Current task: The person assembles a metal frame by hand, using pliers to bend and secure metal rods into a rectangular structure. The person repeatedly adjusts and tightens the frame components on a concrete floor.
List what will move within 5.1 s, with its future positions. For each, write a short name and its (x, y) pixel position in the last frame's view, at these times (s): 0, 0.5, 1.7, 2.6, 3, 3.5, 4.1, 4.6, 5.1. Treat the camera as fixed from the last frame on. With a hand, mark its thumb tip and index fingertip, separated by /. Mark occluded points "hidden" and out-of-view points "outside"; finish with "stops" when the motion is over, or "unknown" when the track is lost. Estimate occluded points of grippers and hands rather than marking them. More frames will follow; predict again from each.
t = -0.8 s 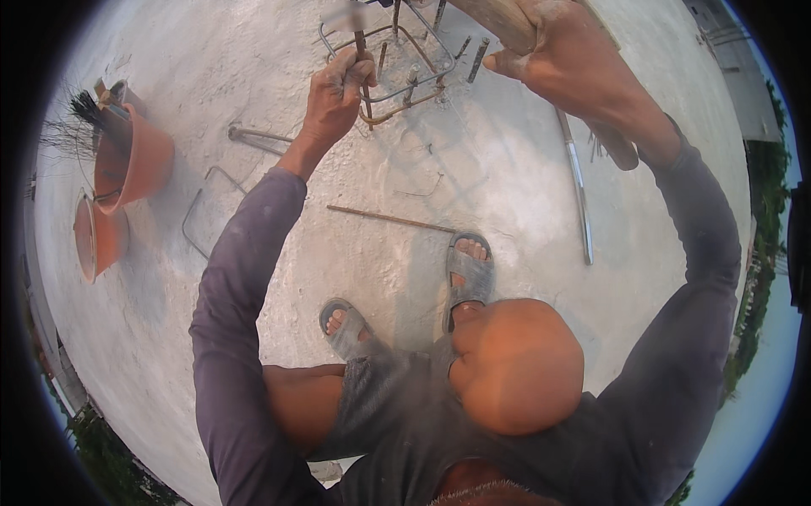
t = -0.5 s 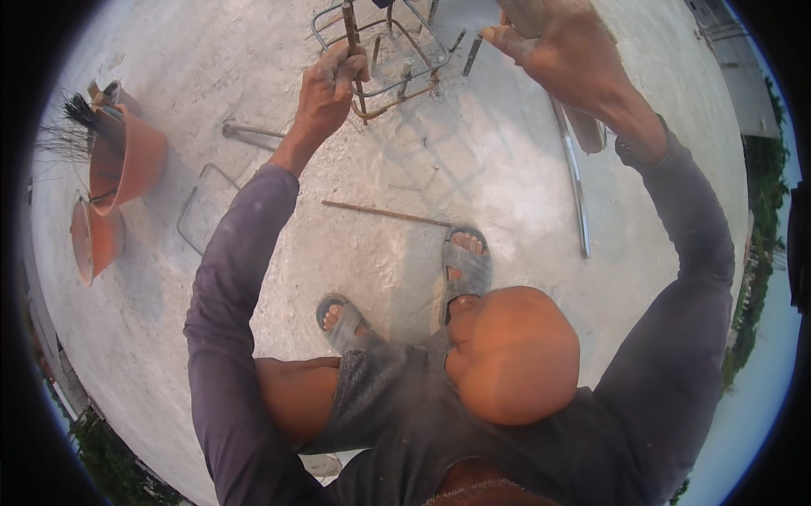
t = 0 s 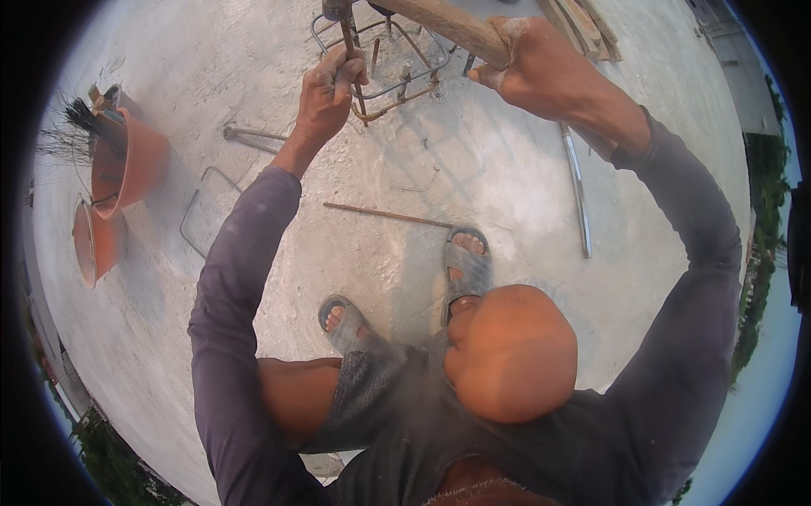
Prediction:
wooden-handled hammer: (444, 22) (464, 8) (446, 16) (437, 17) (438, 9) (460, 2) (569, 66) (470, 152) (387, 243)
left hand: (355, 61)/(363, 63) (359, 60)/(363, 66) (355, 61)/(361, 65) (357, 68)/(361, 72) (357, 64)/(362, 69) (356, 64)/(360, 69) (357, 68)/(361, 71) (362, 90)/(360, 78) (356, 107)/(358, 93)
right hand: (464, 63)/(478, 38) (497, 56)/(505, 38) (466, 36)/(487, 11) (466, 36)/(487, 23) (466, 53)/(487, 40) (495, 45)/(518, 32) outside (476, 197)/(493, 188) (414, 268)/(422, 251)

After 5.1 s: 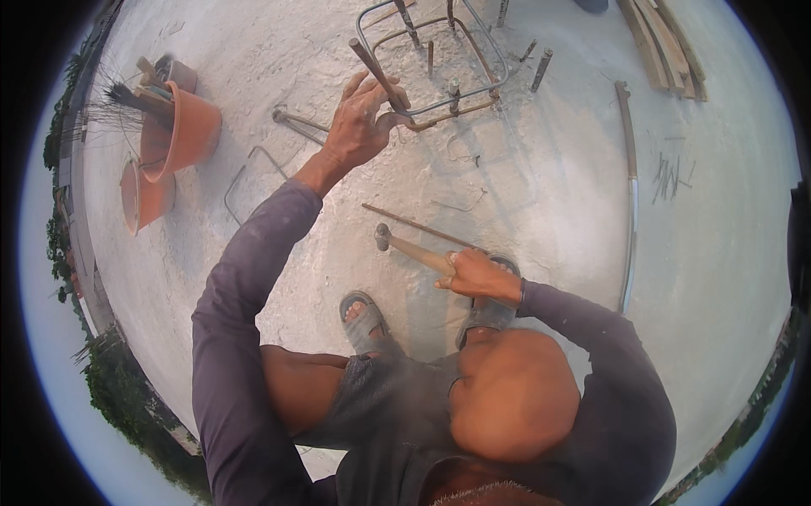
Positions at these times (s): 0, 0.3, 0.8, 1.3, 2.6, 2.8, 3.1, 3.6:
long-handled metal pliers: (300, 125) (300, 125) (311, 133) (315, 155) (322, 226) (313, 227) (308, 221) (304, 225)
left hand: (402, 116)/(404, 102) (359, 132)/(355, 115) (301, 132)/(311, 111) (305, 160)/(306, 153) (279, 233)/(282, 233) (273, 223)/(274, 223) (263, 220)/(263, 221) (313, 248)/(320, 244)
right hand: (440, 285)/(454, 269) (428, 287)/(443, 272) (338, 147)/(346, 136) (332, 158)/(333, 153) (378, 237)/(376, 220) (368, 245)/(379, 229) (353, 204)/(371, 224) (333, 256)/(316, 211)

